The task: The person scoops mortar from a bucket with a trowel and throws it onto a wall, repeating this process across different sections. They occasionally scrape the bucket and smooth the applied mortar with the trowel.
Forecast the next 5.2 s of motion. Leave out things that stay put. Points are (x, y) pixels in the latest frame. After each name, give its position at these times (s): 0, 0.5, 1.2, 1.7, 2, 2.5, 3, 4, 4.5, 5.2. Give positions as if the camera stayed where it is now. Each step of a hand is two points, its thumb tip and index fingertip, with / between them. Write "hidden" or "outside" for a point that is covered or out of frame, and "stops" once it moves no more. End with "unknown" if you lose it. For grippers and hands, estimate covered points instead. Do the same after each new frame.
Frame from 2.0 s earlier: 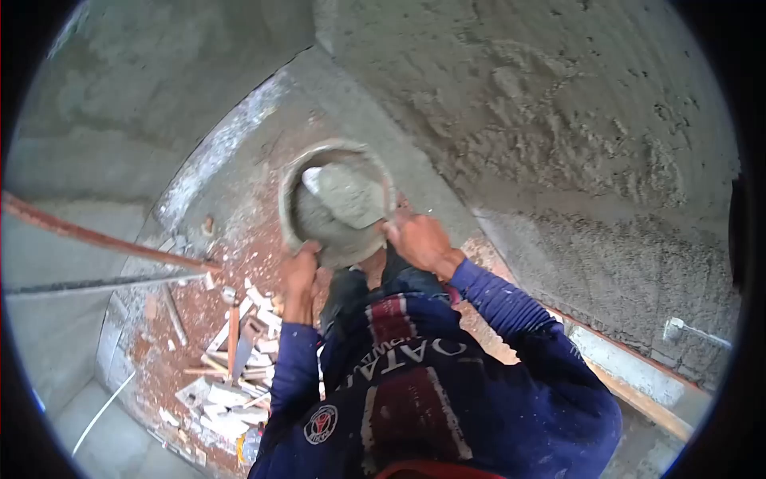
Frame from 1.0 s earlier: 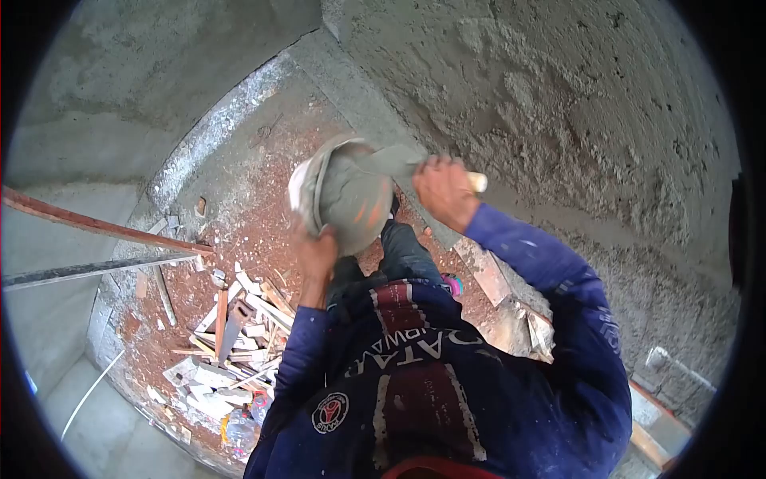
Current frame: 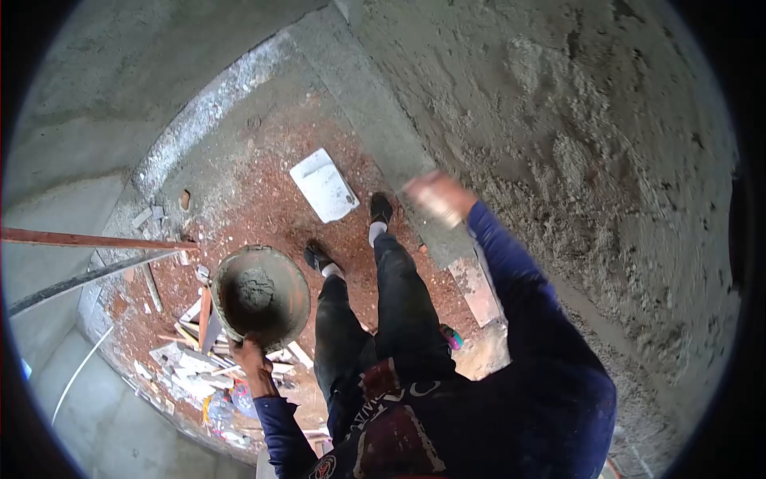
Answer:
mortar-coated bucket with pale outside and orange inside: (261, 298) (299, 316) (184, 402) (189, 415) (202, 434) (167, 402) (203, 387) (206, 362) (238, 322) (257, 302)
pointed steel trowel with wooden handle: (345, 271) (385, 273) (235, 425) (219, 436) (239, 398) (210, 462) (234, 354) (231, 375) (271, 305) (422, 120)
left hand: (251, 332)/(239, 320) (274, 323)/(261, 314) (152, 416)/(120, 377) (160, 419)/(123, 394) (172, 432)/(162, 424) (136, 413)/(121, 389) (174, 389)/(146, 365) (180, 366)/(162, 340) (203, 331)/(188, 305) (242, 332)/(234, 324)
right hand: (410, 189)/(406, 196) (431, 329)/(430, 322) (301, 444)/(312, 434) (283, 451)/(277, 441) (269, 416)/(277, 406) (258, 478)/(257, 473) (295, 391)/(294, 385) (271, 417)/(287, 396) (310, 346)/(330, 328) (442, 152)/(437, 150)

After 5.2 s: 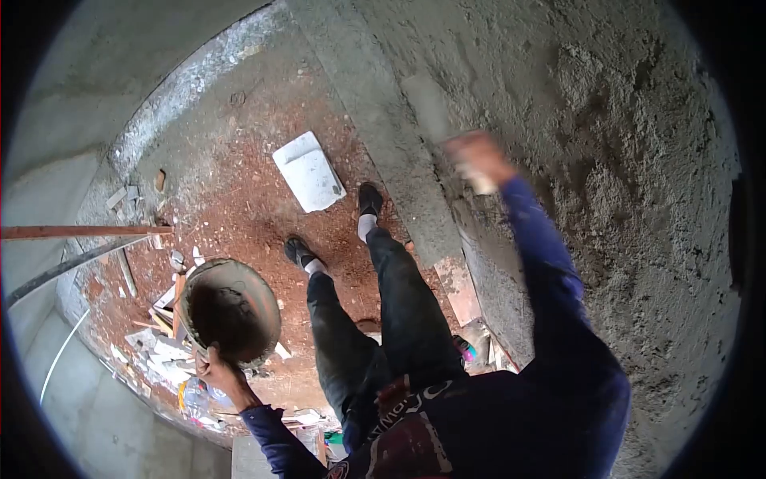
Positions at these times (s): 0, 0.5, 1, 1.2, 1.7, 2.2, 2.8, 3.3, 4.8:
mortar-coated bucket with pale outside and orange inside: (230, 311) (281, 299) (223, 376) (214, 352) (214, 294) (244, 249) (188, 288) (228, 207) (126, 351)
pointed steel trowel with wooden handle: (433, 115) (396, 243) (262, 360) (242, 322) (315, 187) (377, 170) (238, 271) (273, 184) (180, 352)
left hand: (214, 345)/(205, 336) (256, 317)/(245, 293) (192, 381)/(169, 357) (177, 362)/(155, 336) (187, 327)/(177, 311) (212, 273)/(195, 246) (151, 294)/(131, 259) (192, 241)/(185, 223) (108, 357)/(83, 327)
right hand: (453, 156)/(447, 153) (460, 279)/(463, 255) (314, 398)/(321, 376) (297, 365)/(310, 344) (372, 192)/(376, 193) (456, 213)/(467, 188) (281, 332)/(305, 317) (314, 241)/(328, 228) (227, 396)/(243, 373)

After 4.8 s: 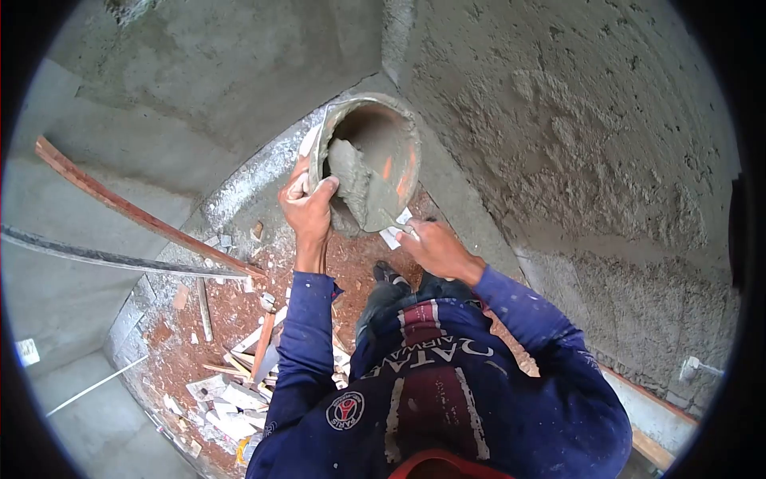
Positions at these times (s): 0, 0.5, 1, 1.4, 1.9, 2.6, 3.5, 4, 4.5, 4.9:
mortar-coated bucket with pale outside and orange inside: (365, 162) (330, 220) (357, 270) (393, 178) (328, 73) (317, 69) (379, 85) (370, 133) (294, 190) (306, 192)
pointed steel trowel with wooden handle: (372, 204) (348, 220) (478, 122) (436, 183) (339, 130) (350, 51) (417, 106) (373, 162) (328, 151) (620, 7)
left hand: (334, 179)/(327, 157) (303, 245)/(293, 234) (339, 283)/(334, 283) (375, 190)/(367, 180) (282, 112)/(276, 80) (248, 104)/(240, 70) (329, 106)/(332, 74) (327, 153)/(318, 133) (276, 226)/(265, 222) (281, 216)/(274, 215)
right hand: (401, 231)/(407, 227) (380, 239)/(382, 234) (488, 146)/(487, 152) (471, 188)/(470, 196) (394, 175)/(393, 163) (393, 151)/(390, 126) (455, 137)/(466, 134) (402, 192)/(413, 190) (407, 152)/(397, 145) (638, 43)/(636, 47)

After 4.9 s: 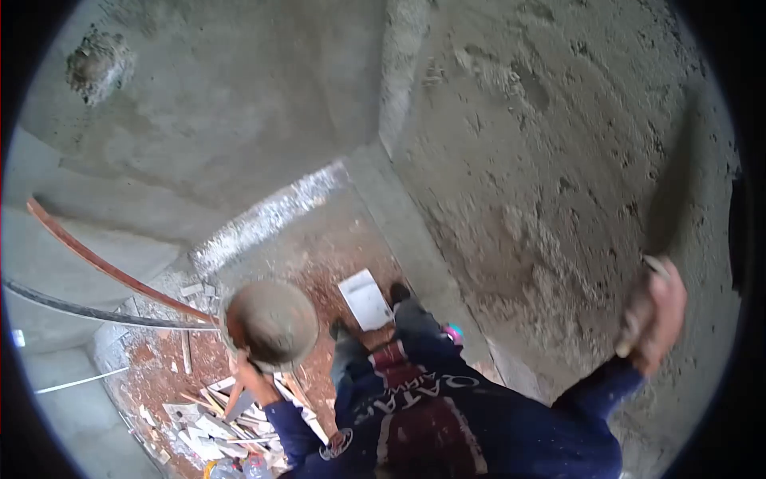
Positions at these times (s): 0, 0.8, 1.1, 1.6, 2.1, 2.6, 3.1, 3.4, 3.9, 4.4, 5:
mortar-coated bucket with pale outside and orange inside: (269, 323) (277, 283) (272, 263) (253, 312) (313, 265) (282, 243) (266, 251) (265, 254) (267, 280) (247, 259) (289, 307)
pointed steel trowel with wooden handle: (668, 198) (287, 287) (270, 290) (258, 377) (609, 230) (287, 293) (282, 283) (288, 266) (264, 293) (250, 293) hidden
left hand: (245, 349)/(241, 341) (240, 301)/(243, 282) (230, 280)/(226, 263) (227, 323)/(226, 315) (279, 276)/(272, 258) (240, 250)/(243, 223) (223, 257)/(224, 240) (230, 267)/(227, 244) (226, 297)/(221, 289) (220, 291)/(217, 279) (263, 321)/(260, 316)
right hand: (661, 275)/(659, 257) (316, 327)/(327, 320) (293, 334)/(307, 316) (348, 368)/(343, 351) (604, 319)/(604, 297) (306, 327)/(317, 312) (324, 323)/(331, 303) (317, 317)/(324, 297) (291, 343)/(308, 330) (299, 341)/(306, 322) (712, 205)/(685, 176)

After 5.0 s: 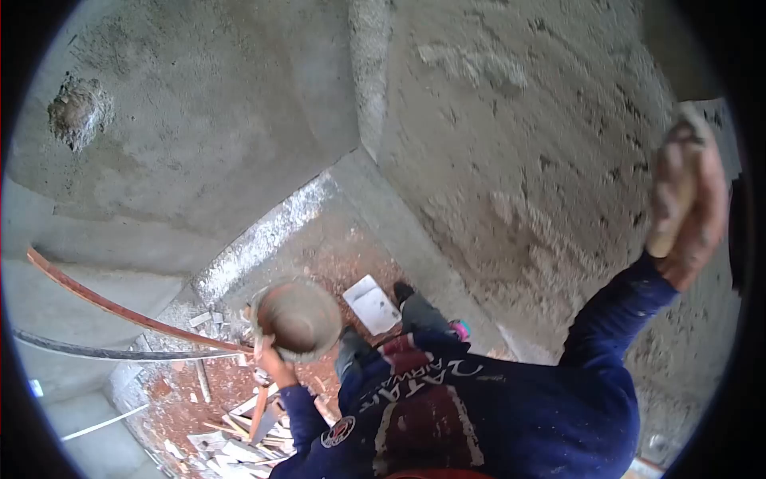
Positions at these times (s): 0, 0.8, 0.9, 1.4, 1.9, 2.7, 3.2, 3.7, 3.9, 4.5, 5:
mortar-coated bucket with pale outside and orange inside: (296, 320) (341, 349) (364, 356) (478, 422) (480, 440) (455, 430) stops
pointed steel trowel with wooden handle: (683, 69) (430, 460) (420, 456) (396, 462) (371, 456) (410, 458) (424, 396) (413, 344) (411, 315) (383, 314) (385, 315)
mortar-coated gray bucket with wire handle: hidden (438, 434) (438, 434) (438, 434) (436, 434) (428, 392) (397, 319) (382, 305) (379, 304) (372, 312) (374, 313)
left hand: (272, 337)/(268, 333) (307, 335)/(301, 332) (333, 338)/(326, 332) (469, 410)/(467, 401) (436, 424)/(443, 413) (423, 408)/(418, 400) (403, 332)/(394, 330) (381, 306)/(372, 310) (369, 286)/(362, 282) (351, 319)/(344, 312) (350, 319)/(344, 313)
right hand: (689, 145)/(655, 122) (413, 464)/(410, 466) (401, 466)/(402, 466) (386, 467)/(379, 467) (361, 463)/(359, 464) (401, 466)/(399, 466) (415, 416)/(417, 416) (416, 369)/(422, 366) (423, 336)/(427, 330) (391, 324)/(397, 318) (396, 329)/(399, 323)

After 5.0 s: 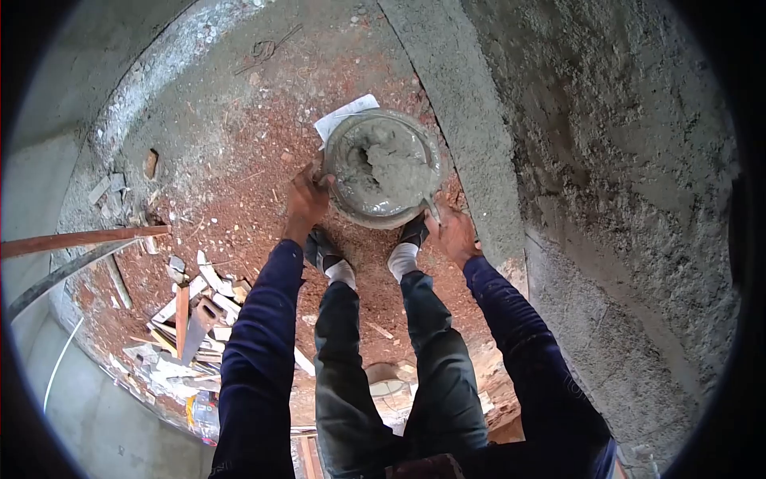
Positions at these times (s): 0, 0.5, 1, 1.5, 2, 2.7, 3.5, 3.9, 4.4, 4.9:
pointed steel trowel with wooden handle: (407, 180) (413, 175) (381, 129) (484, 131) (407, 178) (364, 171) (469, 123) (408, 173) (405, 172) (355, 72)
mortar-coated gray bucket with wire handle: (381, 169) (376, 169) (362, 176) (386, 166) (388, 171) (381, 166) (392, 158) (395, 169) (388, 165) (373, 173)
left hand: (327, 175)/(315, 162) (321, 178)/(313, 167) (311, 187)/(305, 182) (336, 171)/(326, 167) (341, 177)/(324, 168) (327, 182)/(314, 169) (340, 154)/(331, 142) (353, 166)/(341, 153) (335, 165)/(325, 155) (364, 228)/(389, 214)
right hand: (427, 214)/(433, 202) (435, 219)/(443, 200) (439, 157)/(428, 155) (536, 154)/(539, 151) (441, 210)/(449, 203) (407, 210)/(416, 202) (515, 143)/(520, 140) (431, 194)/(438, 193) (433, 206)/(440, 199) (409, 98)/(405, 105)

